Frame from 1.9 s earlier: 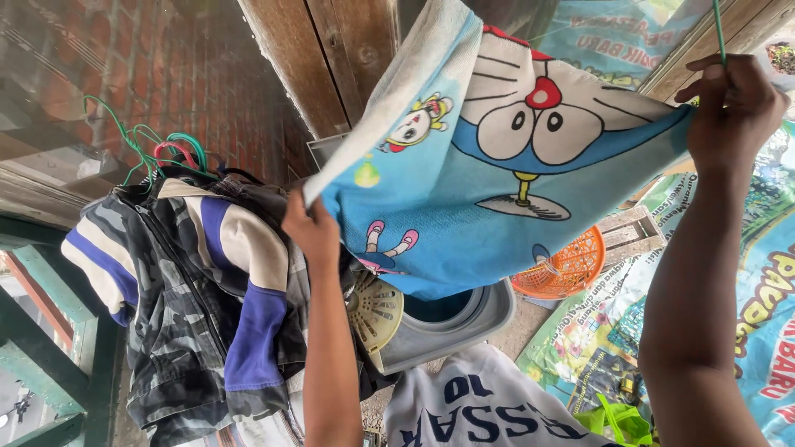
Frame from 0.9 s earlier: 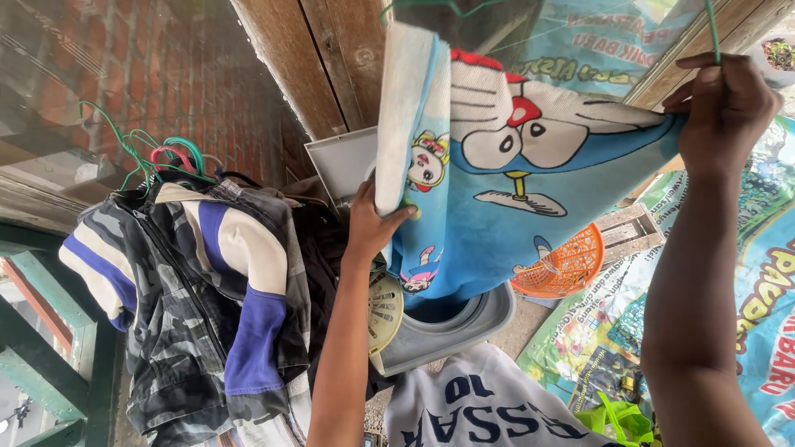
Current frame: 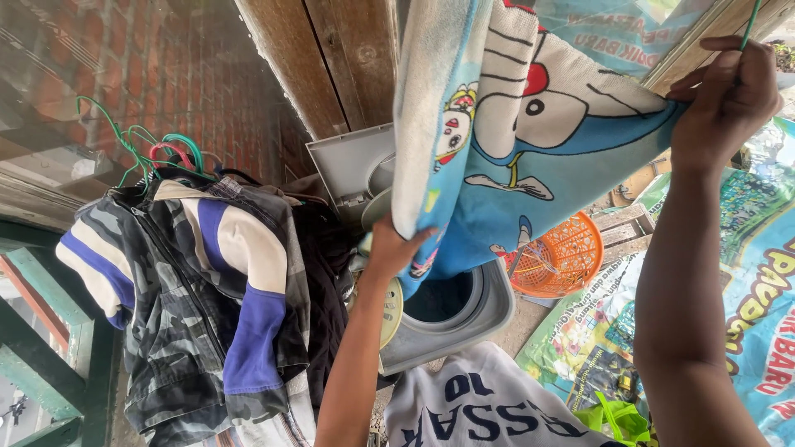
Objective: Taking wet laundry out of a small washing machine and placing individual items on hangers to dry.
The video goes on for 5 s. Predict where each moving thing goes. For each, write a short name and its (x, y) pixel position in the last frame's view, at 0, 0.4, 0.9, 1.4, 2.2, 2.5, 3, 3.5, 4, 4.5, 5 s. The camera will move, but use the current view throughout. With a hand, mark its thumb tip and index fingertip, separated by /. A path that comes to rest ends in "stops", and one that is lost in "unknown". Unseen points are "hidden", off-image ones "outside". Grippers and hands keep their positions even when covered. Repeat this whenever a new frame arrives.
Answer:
blue Doraemon towel: (503, 149) (521, 158) (516, 183) (521, 182) (528, 173) (506, 168) (460, 182) (339, 231) (207, 328) (223, 316) (245, 306)
green wire hanger: (752, 22) (763, 29) (554, 15) (568, 14) (786, 43) (748, 37) (686, 27) (504, 32) (228, 115) (76, 138) (102, 162)
left hand: (437, 232)/(415, 210) (468, 258)/(440, 219) (528, 253)/(498, 228) (527, 259)/(509, 222) (461, 262)/(447, 227) (437, 263)/(425, 224) (395, 279)/(385, 238) (261, 351)/(247, 345) outside (90, 428)/outside (192, 318)/(161, 310)
right hand: (739, 51)/(703, 52) (745, 60)/(710, 60) (694, 104)/(661, 107) (673, 110)/(644, 116) (741, 98)/(724, 99) (755, 52)/(715, 63) (663, 49)/(634, 64) (499, 60)/(480, 70) (250, 148)/(245, 154) (197, 130)/(203, 139) (197, 254)/(194, 222)

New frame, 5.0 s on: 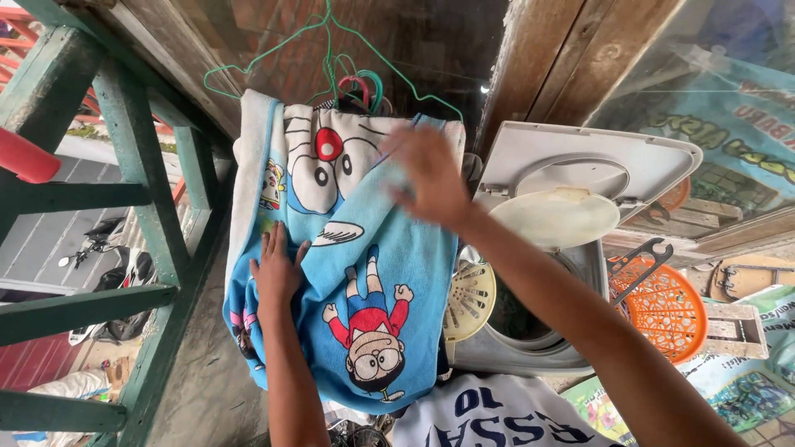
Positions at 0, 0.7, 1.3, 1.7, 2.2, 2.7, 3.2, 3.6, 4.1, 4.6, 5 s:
blue Doraemon towel: (342, 248) (342, 249) (320, 245) stops
mint green floral garment: hidden hidden hidden hidden hidden hidden hidden (482, 296) (574, 237) (572, 224) (589, 221)
left hand: (309, 241)/(283, 223) (266, 261)/(247, 270) (313, 248)/(288, 235) (296, 246)/(287, 234) (507, 273)/(511, 266) (502, 321)/(498, 319) (507, 331)/(507, 327) (504, 317)/(504, 318) (563, 223)/(585, 210) (563, 162)/(577, 152) (619, 155)/(641, 145)
right hand: (375, 185)/(381, 155) (403, 322)/(410, 320) (435, 346)/(419, 320) (481, 341)/(476, 322) (563, 303)/(559, 294) (587, 286)/(575, 275) (587, 283)/(580, 268) (585, 283)/(577, 269) (578, 275)/(572, 262) (581, 234)/(582, 234) (582, 209)/(588, 209)

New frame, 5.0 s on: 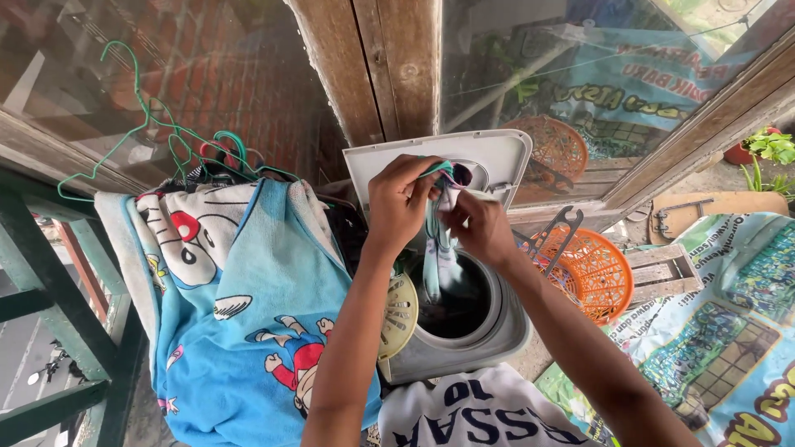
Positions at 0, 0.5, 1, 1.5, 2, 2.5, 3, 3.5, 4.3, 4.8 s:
mint green floral garment: (441, 230) (484, 177) (448, 223) (423, 219) (439, 222) (448, 243) (420, 224) (463, 239) (441, 204) (465, 238)
left hand: (433, 169)/(444, 158) (456, 264)/(447, 256) (390, 205)/(403, 185) (395, 182)/(397, 159) (371, 188)/(360, 169) (423, 192)/(437, 183) (340, 164)/(346, 159) (453, 213)/(456, 202) (354, 182)/(356, 179) (467, 198)/(444, 210)
right hand: (445, 216)/(449, 215) (543, 113)/(544, 107) (513, 180)/(515, 165) (428, 262)/(435, 239) (517, 176)/(509, 175) (466, 193)/(460, 194) (480, 214)/(486, 207) (480, 186)/(472, 182) (533, 147)/(528, 147) (458, 177)/(458, 167)

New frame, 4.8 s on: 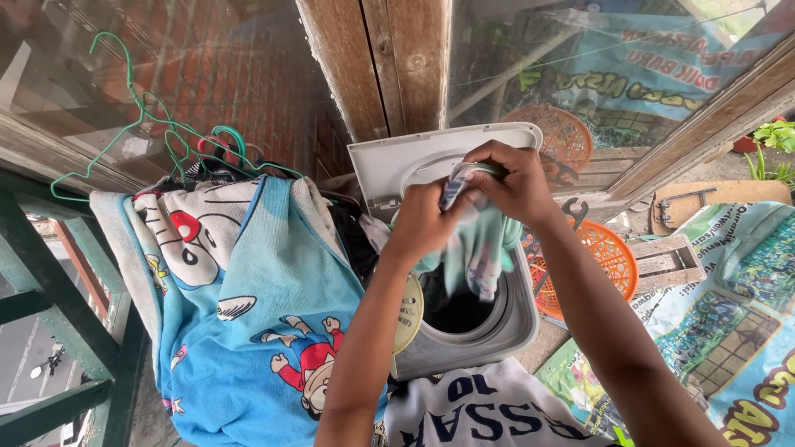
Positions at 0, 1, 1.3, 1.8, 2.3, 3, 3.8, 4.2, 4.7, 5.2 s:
mint green floral garment: (475, 236) (457, 224) (464, 247) (427, 221) (465, 226) (432, 220) (450, 213) (402, 221) (479, 237) (465, 251)
left hand: (477, 195)/(452, 207) (394, 207)/(415, 167) (463, 220)/(464, 197) (385, 178)/(389, 164) (440, 203)/(426, 152) (367, 175)/(381, 156) (448, 180)/(449, 174) (318, 167)/(320, 159) (436, 231)/(436, 169) (477, 186)/(474, 188)
right hand: (467, 172)/(467, 162) (499, 174)/(505, 180) (461, 205)/(470, 204) (469, 244)/(488, 234) (495, 192)/(498, 180) (496, 212)/(500, 197) (449, 235)/(442, 210) (473, 254)/(471, 251) (520, 178)/(514, 173) (476, 227)/(484, 215)

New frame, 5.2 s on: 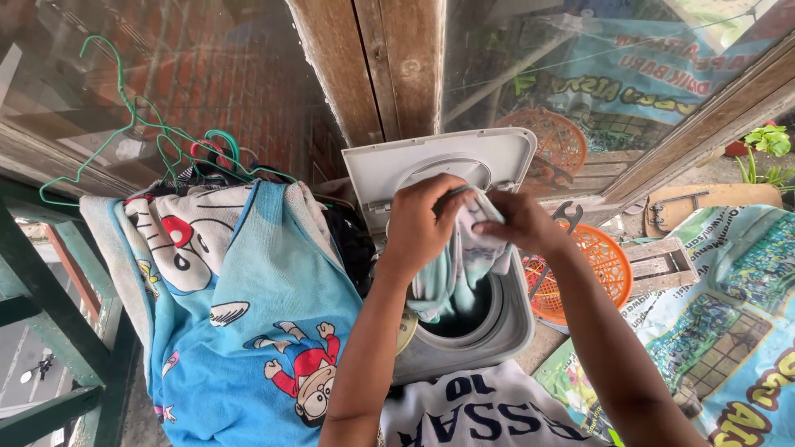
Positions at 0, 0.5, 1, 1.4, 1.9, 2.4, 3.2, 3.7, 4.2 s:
mint green floral garment: (462, 255) (440, 229) (471, 246) (436, 238) (446, 238) (481, 256) (480, 223) (469, 217) (467, 204)
left hand: (474, 191)/(471, 193) (347, 171)/(352, 179) (462, 222)/(460, 211) (392, 192)/(396, 179) (346, 197)/(342, 185) (485, 243)/(484, 217) (389, 197)/(395, 191) (354, 178)/(359, 180) (346, 177)/(335, 172)
right hand: (474, 230)/(481, 218) (518, 208)/(520, 196) (482, 208)/(484, 197) (463, 268)/(487, 258) (524, 227)/(527, 220) (489, 228)/(491, 215) (574, 168)/(572, 148) (566, 167)/(580, 157) (604, 144)/(605, 128)

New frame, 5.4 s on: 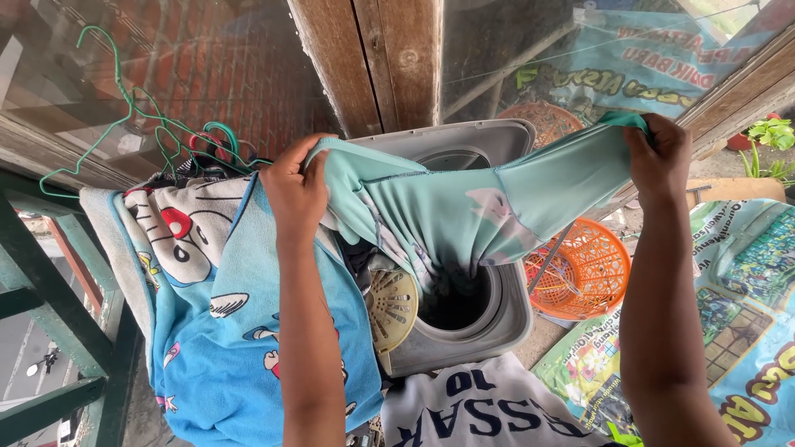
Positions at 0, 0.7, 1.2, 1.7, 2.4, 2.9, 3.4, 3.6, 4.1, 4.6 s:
mint green floral garment: (460, 209) (486, 222) (422, 214) (437, 225) (426, 222) (458, 227) (484, 230) (492, 246) (536, 219) (528, 227)
left hand: (323, 148)/(329, 136) (495, 215)/(487, 203) (398, 155)/(413, 143) (359, 180)/(371, 155) (368, 166)/(378, 159) (400, 217)/(409, 204) (467, 270)/(476, 265) (458, 214)/(464, 201) (462, 238)/(463, 233) (487, 225)/(501, 190)
right hand: (631, 133)/(646, 150) (494, 154)/(486, 149) (449, 246)/(452, 240) (489, 188)/(485, 187) (467, 232)/(474, 229) (519, 171)/(513, 163) (525, 158)/(520, 158) (533, 169)/(522, 162) (657, 117)/(663, 102) (636, 138)/(639, 121)

